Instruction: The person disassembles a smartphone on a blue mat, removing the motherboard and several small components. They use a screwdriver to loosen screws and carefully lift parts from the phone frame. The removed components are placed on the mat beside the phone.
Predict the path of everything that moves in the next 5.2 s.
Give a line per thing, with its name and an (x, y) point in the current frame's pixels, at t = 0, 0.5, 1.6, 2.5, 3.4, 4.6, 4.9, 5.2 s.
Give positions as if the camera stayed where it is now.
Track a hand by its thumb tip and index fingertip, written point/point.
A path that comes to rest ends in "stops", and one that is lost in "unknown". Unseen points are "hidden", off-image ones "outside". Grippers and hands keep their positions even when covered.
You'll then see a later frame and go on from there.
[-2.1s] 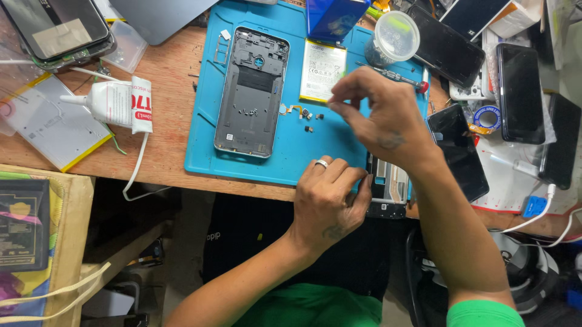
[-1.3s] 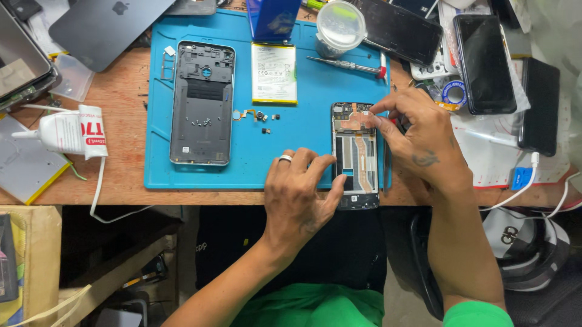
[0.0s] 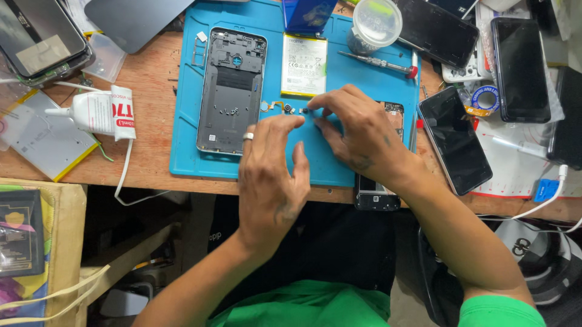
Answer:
left hand: (301, 145)/(300, 119) (294, 126)/(298, 107) (296, 125)/(291, 110) (275, 107)/(282, 89) (290, 107)/(298, 84) (294, 108)/(299, 85) stops
right hand: (316, 121)/(312, 106) (313, 118)/(309, 103) (307, 120)/(306, 107) (354, 103)/(363, 88) (401, 126)/(414, 116) (396, 129)/(405, 121) stops

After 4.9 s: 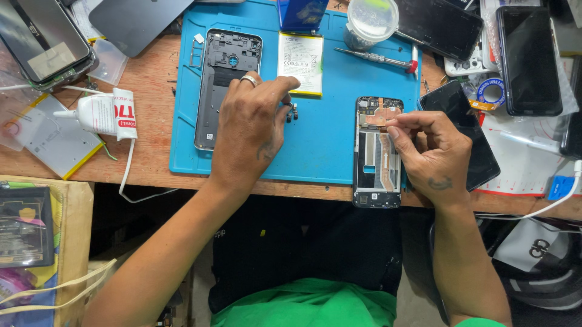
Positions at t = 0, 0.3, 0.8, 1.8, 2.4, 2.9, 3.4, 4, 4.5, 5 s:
left hand: (290, 109)/(293, 86) (290, 107)/(294, 84) (287, 129)/(293, 106) (284, 116)/(281, 105) (288, 123)/(285, 107) (290, 121)/(283, 106) (290, 122)/(286, 106) (295, 123)/(288, 101) (293, 129)/(287, 102) (290, 124)/(282, 101)
right hand: (393, 128)/(400, 119) (392, 129)/(400, 118) (392, 129)/(400, 118) (389, 129)/(395, 120) (301, 125)/(295, 113) (295, 126)/(293, 108) (294, 126)/(291, 109) (303, 127)/(298, 108) (333, 101)/(335, 86) (416, 100)/(430, 92)

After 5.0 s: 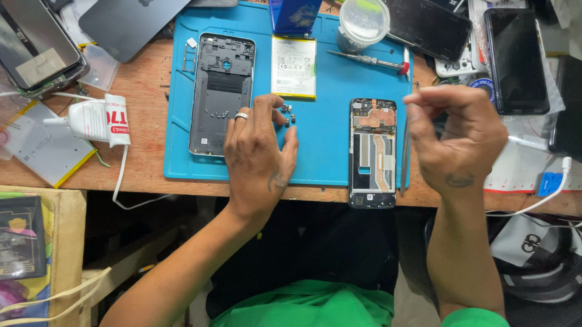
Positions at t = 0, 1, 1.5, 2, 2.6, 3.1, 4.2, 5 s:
left hand: (290, 129)/(282, 106) (287, 121)/(283, 105) (283, 122)/(281, 103) (285, 122)/(280, 102) (324, 174)/(321, 159) (376, 208)/(360, 165) (375, 225)/(368, 176) (373, 220)/(369, 178)
right hand: (414, 103)/(428, 95) (418, 125)/(429, 122) (412, 127)/(423, 123) (384, 131)/(394, 122) (412, 129)/(421, 123) (393, 138)/(402, 124) (407, 121)/(414, 114) (405, 116)/(407, 77)

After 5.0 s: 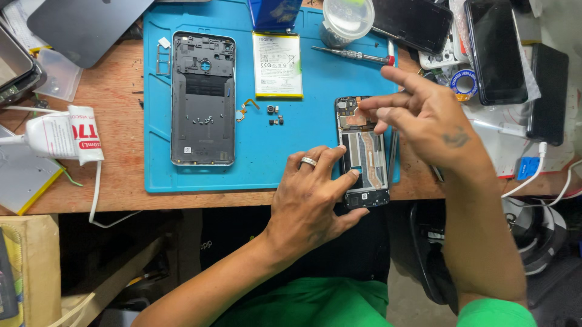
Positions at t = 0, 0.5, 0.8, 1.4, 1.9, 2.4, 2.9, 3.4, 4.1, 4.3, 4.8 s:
phone frame with motherboard: (362, 152) (361, 152) (362, 153) (363, 153) (362, 155) (366, 173) (364, 174) (364, 174) (366, 176) (365, 176) (362, 152)
right hand: (386, 109)/(385, 69) (411, 98)/(383, 78) (384, 104)/(387, 76) (362, 105)/(369, 105) (351, 110)/(358, 105) (303, 111)/(316, 111) (309, 112)/(314, 105) (297, 115)/(310, 113) (294, 112)/(309, 114) (292, 111)/(307, 112) (399, 91)/(401, 88)

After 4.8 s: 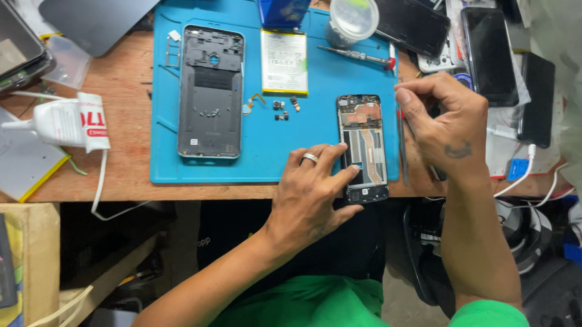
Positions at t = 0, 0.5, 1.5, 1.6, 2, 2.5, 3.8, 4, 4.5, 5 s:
left hand: (355, 215)/(354, 169) (355, 213)/(354, 170) (356, 212)/(352, 170) (356, 212)/(352, 170) (355, 212)/(353, 170) (355, 214)/(351, 171) (355, 213)/(352, 171) (355, 215)/(351, 172) (354, 215)/(351, 172) (364, 194)/(346, 135)
right hand: (398, 91)/(400, 88) (383, 112)/(388, 105) (369, 130)/(375, 123) (369, 132)/(374, 124) (367, 134)/(369, 119) (363, 130)/(369, 122) (373, 107)/(377, 104) (375, 106)/(377, 105) (373, 106)/(378, 103) (369, 154)/(389, 121)

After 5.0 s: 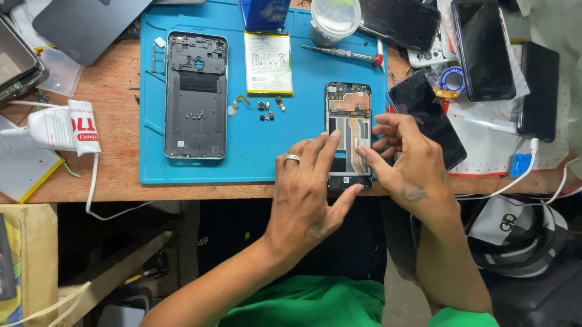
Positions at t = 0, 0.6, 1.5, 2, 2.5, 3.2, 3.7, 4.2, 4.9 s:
phone frame with motherboard: (349, 136) (356, 148) (351, 166) (355, 168) (352, 163) stops
left hand: (356, 190)/(334, 131) (361, 138)/(357, 127) (340, 165)/(350, 151) (344, 166)/(354, 153) (341, 159)/(346, 148) (343, 159)/(345, 149) (345, 160)/(345, 151) (344, 159)/(345, 154) (344, 159)/(345, 148)
right hand: (362, 151)/(382, 117) (369, 169)/(384, 139) (373, 145)/(387, 121) (380, 131)/(385, 130) (385, 123)/(392, 125) (379, 121)/(396, 117) (382, 121)/(390, 117) (381, 122)/(388, 116) (379, 125)/(384, 115)

